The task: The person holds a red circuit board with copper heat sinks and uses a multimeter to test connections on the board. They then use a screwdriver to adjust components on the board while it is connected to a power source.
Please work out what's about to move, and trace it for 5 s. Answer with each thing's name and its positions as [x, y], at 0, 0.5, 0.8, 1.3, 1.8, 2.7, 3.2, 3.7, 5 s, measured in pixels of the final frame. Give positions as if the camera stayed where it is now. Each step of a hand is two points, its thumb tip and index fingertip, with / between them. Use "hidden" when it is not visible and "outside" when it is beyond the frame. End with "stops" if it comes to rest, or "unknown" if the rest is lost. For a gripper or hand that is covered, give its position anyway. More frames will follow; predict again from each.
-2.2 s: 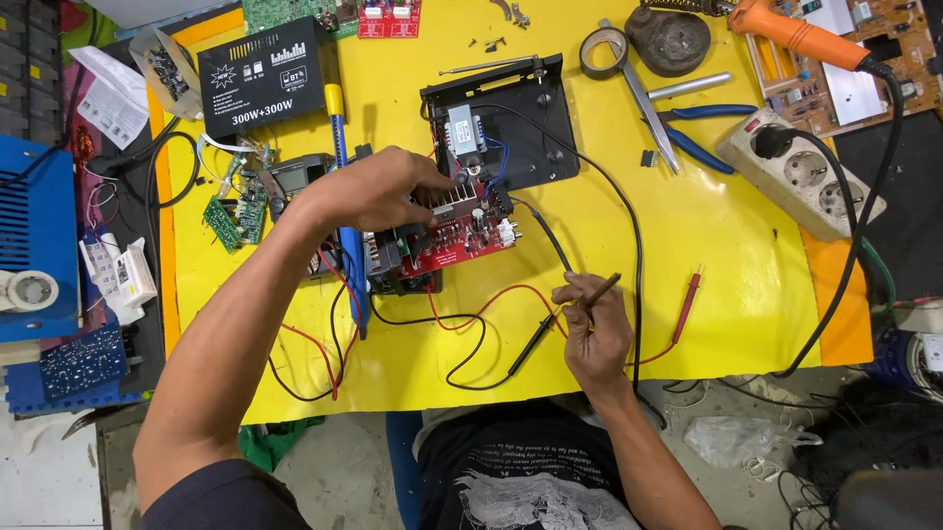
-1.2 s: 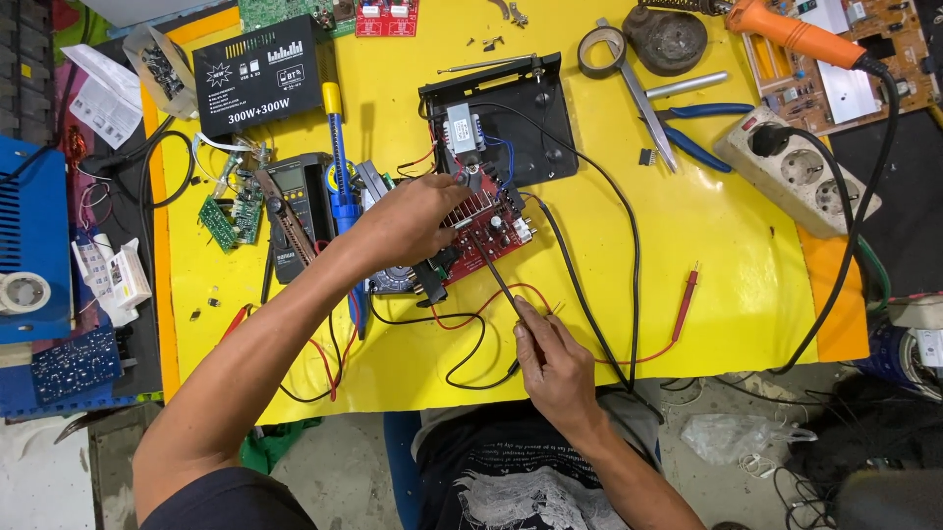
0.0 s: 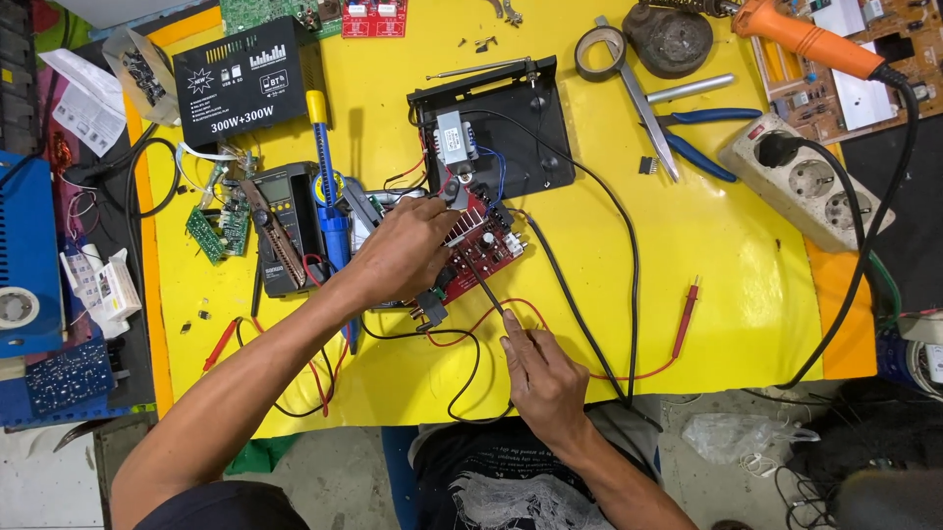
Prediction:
red-handled screwdriver: [502, 312] [502, 315] [504, 314] [651, 187] [661, 172] stops
black power cord with plug: [635, 243] [635, 243] [635, 243] [635, 243] [635, 243] [718, 303] [482, 395] [788, 257] [802, 71]
left hand: [449, 253]/[459, 213] [447, 248]/[455, 219] [446, 246]/[457, 218] [461, 252]/[459, 211] [544, 479]/[548, 456] [521, 464]/[525, 434] [450, 77]/[468, 98] [525, 137]/[532, 124] outside/[278, 526]
right hand: [505, 343]/[509, 316] [502, 348]/[508, 316] [505, 340]/[503, 313] [657, 241]/[670, 201] [577, 427]/[616, 409] [767, 491]/[758, 469] outside outside [884, 183]/[891, 211]

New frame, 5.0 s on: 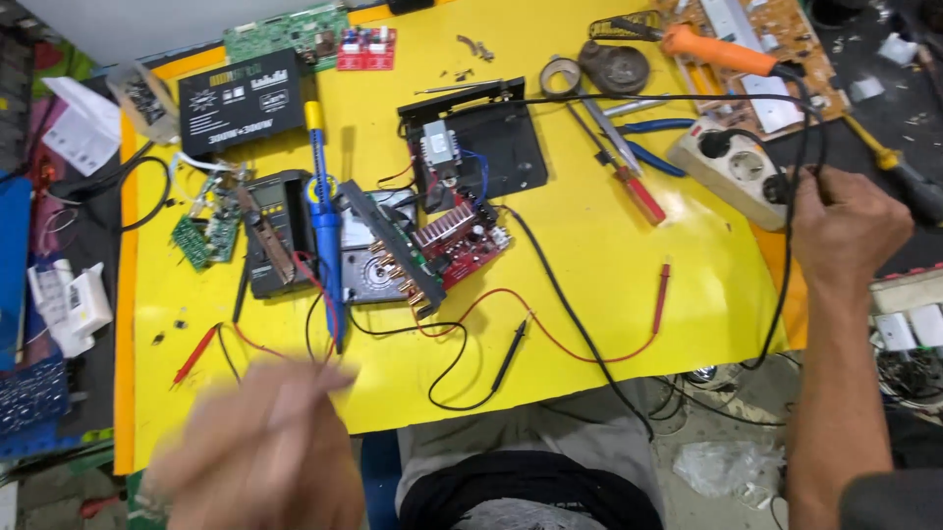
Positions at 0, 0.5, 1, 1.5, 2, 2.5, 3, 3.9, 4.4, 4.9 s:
red circuit board with knob front panel: [435, 246] [435, 246] [435, 246] [433, 243] [435, 245] [442, 246] [455, 234] [467, 249] [464, 244] [475, 250]
black power cord with plug: [729, 97] [719, 90] [705, 103] stops
thick black cable: [576, 324] [576, 324] [576, 324] [587, 338] [586, 338] [583, 331] [586, 331] [596, 346] stops
right hand: [809, 169]/[819, 192] [800, 170]/[805, 184] [719, 209]/[712, 202] [507, 250]/[507, 227] [504, 246]/[505, 227] [512, 258]/[511, 227] [520, 242]/[519, 214] [489, 254]/[484, 234] [474, 265]/[486, 240] [475, 313]/[504, 255]

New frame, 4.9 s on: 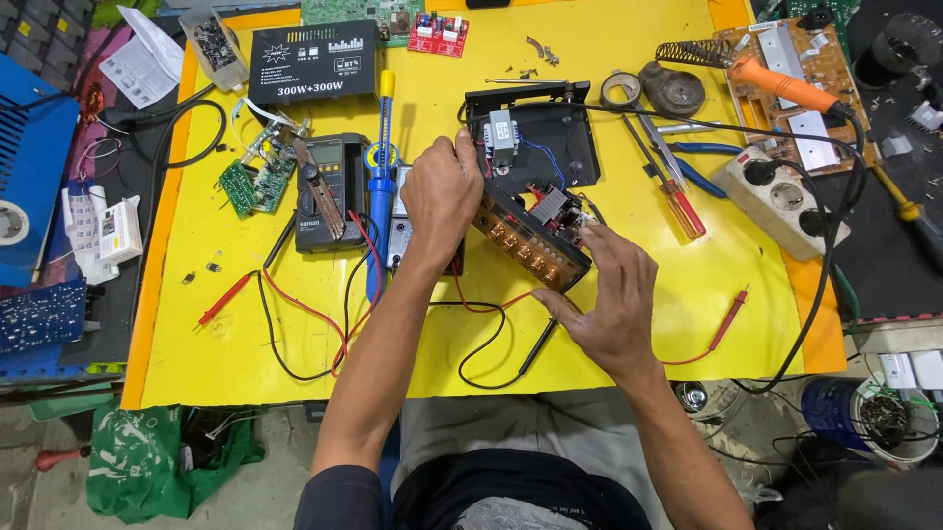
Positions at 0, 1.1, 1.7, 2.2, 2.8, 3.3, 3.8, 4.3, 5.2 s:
left hand: [459, 133]/[462, 165] [520, 187]/[488, 151] [540, 232]/[511, 148] [541, 232]/[512, 146] stops
right hand: [534, 289]/[577, 233] [538, 271]/[566, 231] stops

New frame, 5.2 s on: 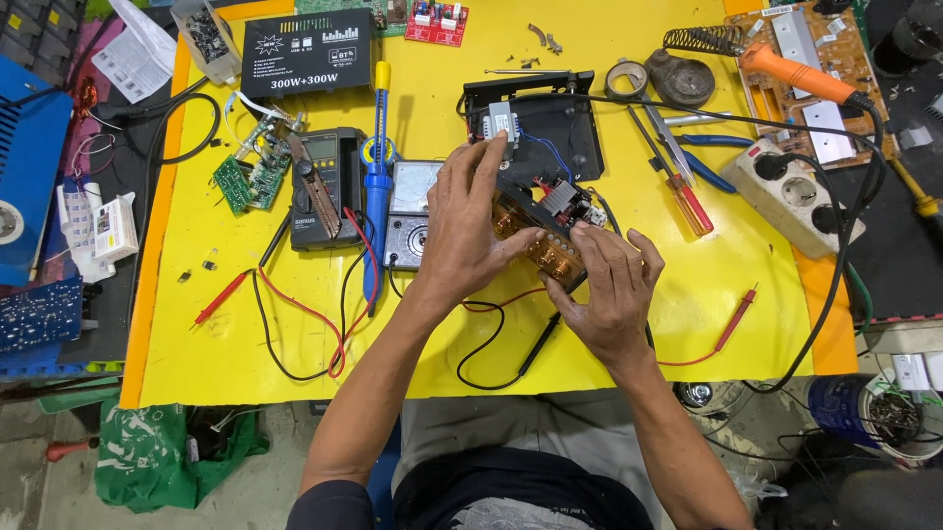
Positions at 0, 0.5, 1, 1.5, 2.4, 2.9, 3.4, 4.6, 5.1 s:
left hand: [540, 231]/[506, 136] [540, 231]/[505, 135] [540, 231]/[505, 135] [540, 231]/[505, 135] [541, 233]/[504, 137] [540, 234]/[506, 139] [541, 234]/[506, 139] [496, 216]/[475, 165] [507, 253]/[510, 268]

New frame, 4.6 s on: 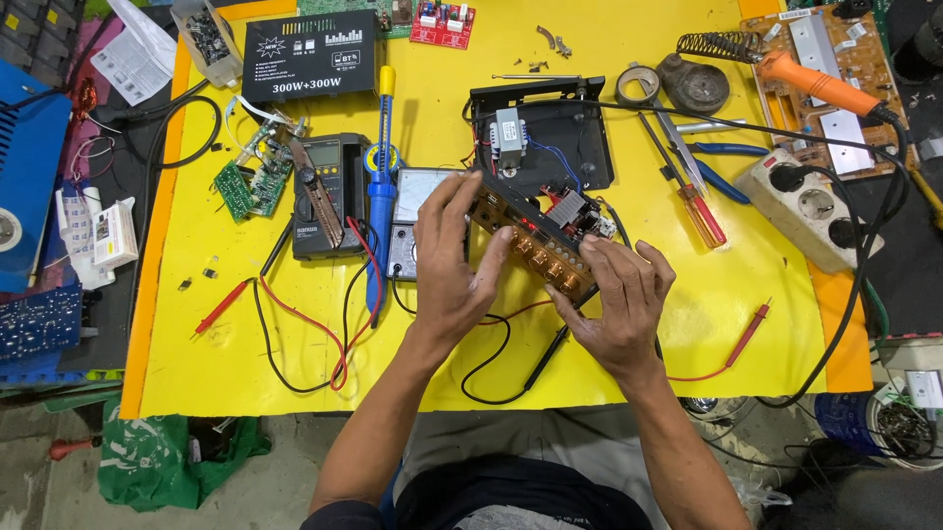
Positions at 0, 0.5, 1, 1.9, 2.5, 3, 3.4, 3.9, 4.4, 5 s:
red circuit board with knob front panel: [542, 236] [537, 234] [537, 237] [527, 245] [520, 249] [517, 234] [520, 227] [521, 237] stops
left hand: [505, 231]/[483, 179] [516, 269]/[518, 283] [521, 263]/[533, 292] [529, 290]/[527, 300] [530, 262]/[511, 273] [513, 252]/[497, 250] [518, 250]/[500, 242] [539, 253]/[512, 253] [525, 256]/[524, 250] [533, 266]/[525, 253]
right hand: [548, 284]/[579, 247] [543, 285]/[573, 249] [544, 285]/[574, 249] [542, 287]/[548, 265] [567, 293]/[579, 254] [589, 180]/[595, 173] [638, 137]/[634, 141] [566, 268]/[572, 239] [558, 303]/[569, 266] [581, 279]/[579, 259]

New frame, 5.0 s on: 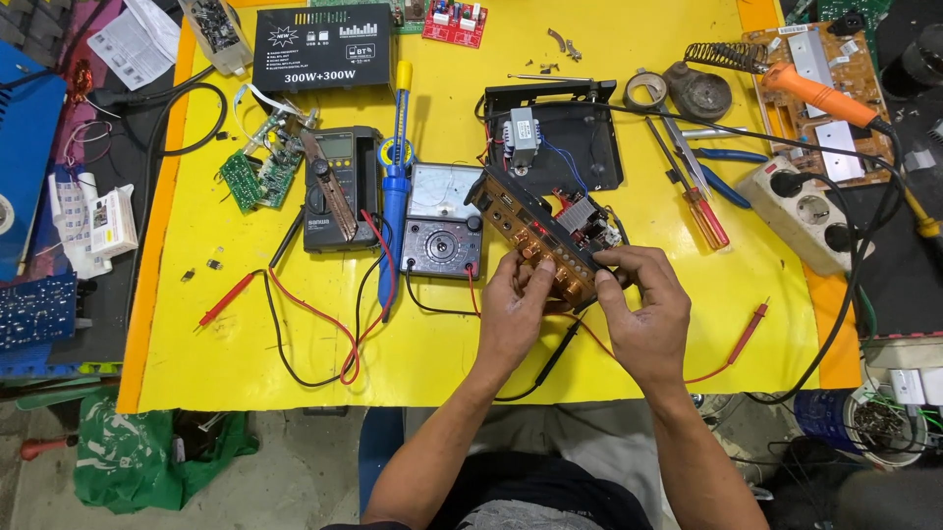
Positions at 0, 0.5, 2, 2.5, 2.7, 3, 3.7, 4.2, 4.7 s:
red circuit board with knob front panel: [548, 233] [550, 230] [544, 233] [542, 234] [536, 241] [534, 235] [541, 211] [542, 201] [558, 217]
thick black cable: [622, 233] [622, 233] [622, 233] [622, 233] [622, 233] [622, 233] [622, 233] [709, 278] [689, 270]
left hand: [556, 261]/[544, 249] [561, 263]/[542, 249] [572, 263]/[540, 250] [568, 265]/[539, 251] [544, 269]/[528, 255] [532, 263]/[522, 248] [524, 235]/[518, 218] [541, 238]/[529, 219] [555, 259]/[543, 234]
right hand: [602, 275]/[600, 255] [609, 269]/[607, 250] [596, 276]/[594, 258] [595, 277]/[590, 261] [608, 269]/[600, 268] [619, 194]/[621, 188] [644, 222]/[648, 201] [691, 189]/[686, 192] [639, 148]/[626, 142]

